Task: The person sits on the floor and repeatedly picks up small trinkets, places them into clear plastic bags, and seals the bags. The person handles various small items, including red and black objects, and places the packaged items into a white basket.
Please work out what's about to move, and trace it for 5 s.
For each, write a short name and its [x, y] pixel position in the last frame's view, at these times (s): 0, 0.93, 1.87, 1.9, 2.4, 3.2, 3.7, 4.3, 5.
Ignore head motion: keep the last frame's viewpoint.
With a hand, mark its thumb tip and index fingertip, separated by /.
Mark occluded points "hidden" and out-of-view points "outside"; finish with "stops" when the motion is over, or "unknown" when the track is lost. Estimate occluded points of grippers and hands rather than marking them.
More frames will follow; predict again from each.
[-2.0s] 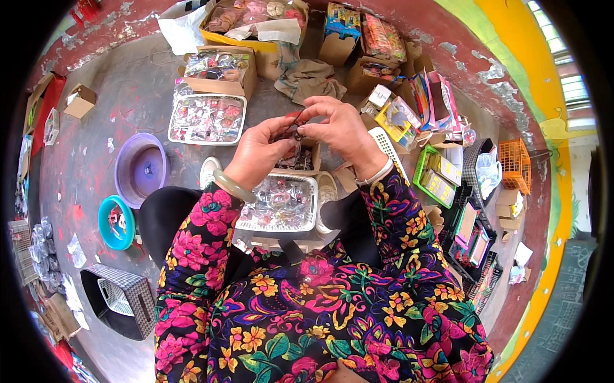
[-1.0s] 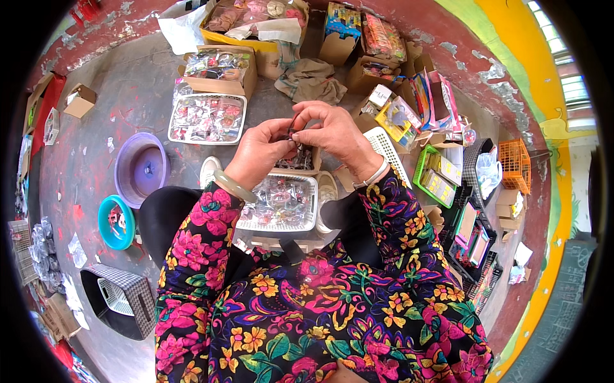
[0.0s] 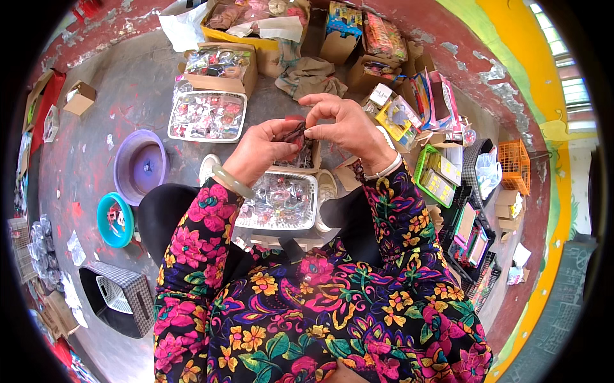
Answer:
red trinket with black cord: [296, 132] [293, 126] [283, 144] [283, 144] [291, 149] [283, 133] [292, 118] [284, 113] [282, 115]
small clear plastic bag: [293, 129] [291, 125] [290, 125] [290, 125] [295, 133] [282, 119] [292, 107] [278, 102] [276, 107]
left hand: [298, 147]/[302, 124] [291, 130]/[298, 122] [283, 118]/[297, 119] [283, 118]/[297, 120] [290, 123]/[302, 127] [273, 110]/[286, 111] [290, 125]/[293, 120] [282, 121]/[283, 110] [279, 114]/[283, 112]
right hand: [312, 131]/[313, 127] [309, 133]/[301, 121] [299, 145]/[292, 132] [299, 145]/[292, 132] [309, 153]/[300, 142] [294, 126]/[296, 123] [306, 108]/[303, 113] [293, 124]/[294, 122] [292, 132]/[295, 124]

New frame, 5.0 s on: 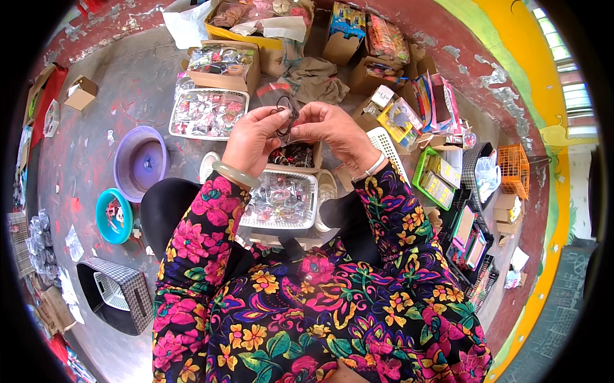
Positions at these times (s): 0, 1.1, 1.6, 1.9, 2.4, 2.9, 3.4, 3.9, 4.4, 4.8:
red trinket with black cord: [285, 113] [285, 112] [288, 125] [295, 133] [295, 131] hidden hidden hidden hidden hidden
small clear plastic bag: [279, 105] [279, 99] [283, 113] [292, 118] [293, 122] [292, 124] [293, 125] hidden hidden hidden
left hand: [282, 112]/[286, 111] [267, 103]/[278, 99] [271, 105]/[282, 104] [276, 107]/[287, 105] [285, 113]/[294, 112] [290, 117]/[298, 114] [287, 120]/[294, 119] [291, 136]/[296, 135] stops
right hand: [295, 130]/[298, 123] [290, 129]/[289, 132] [301, 112]/[296, 106] [312, 102]/[304, 103] [306, 104]/[304, 108] [306, 108]/[303, 112] [309, 110]/[307, 103] [297, 131]/[300, 131] stops

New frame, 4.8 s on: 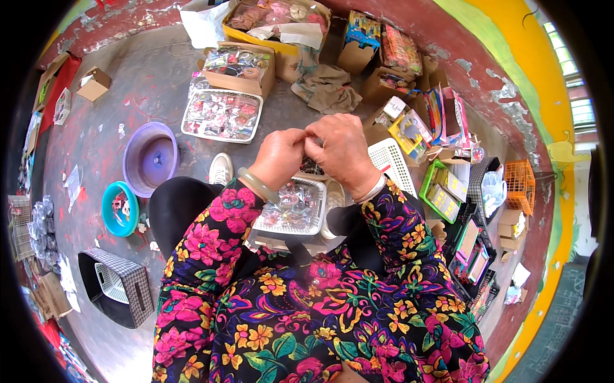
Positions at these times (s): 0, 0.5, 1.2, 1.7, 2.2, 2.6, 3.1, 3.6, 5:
red trinket with black cord: hidden hidden hidden hidden hidden [314, 135] [319, 148] [313, 149] [309, 156]
small clear plastic bag: hidden hidden hidden hidden hidden [315, 133] [318, 146] [313, 149] [309, 156]
thin red adhesive backing strip: hidden hidden hidden hidden hidden [323, 123] [381, 141] [410, 246] hidden
left hand: [304, 141]/[308, 139] [303, 142]/[308, 139] [303, 143]/[308, 139] [306, 140]/[310, 137] [308, 133]/[312, 129] [308, 128]/[317, 126] [306, 124]/[320, 124] [302, 125]/[312, 125] [300, 129]/[309, 129]
right hand: [312, 137]/[316, 138] [310, 138]/[315, 139] [312, 137]/[315, 138] [313, 134]/[316, 137] [318, 129]/[319, 127] [331, 118]/[327, 118] [398, 140]/[395, 137] [418, 249]/[417, 249] [394, 272]/[390, 275]

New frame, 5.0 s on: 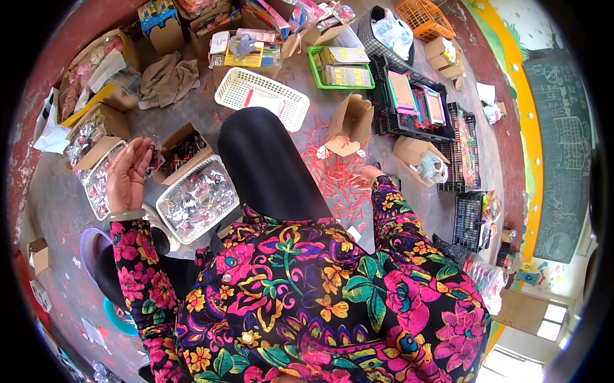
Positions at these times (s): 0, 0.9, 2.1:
red trinket with black cord: [154, 158] [156, 158] [123, 154]
small clear plastic bag: [154, 158] [156, 158] [122, 153]
left hand: [128, 149]/[137, 141] [128, 151]/[138, 144] [99, 156]/[108, 140]
right hand: [349, 171]/[348, 175] [352, 175]/[354, 177] [127, 142]/[131, 144]

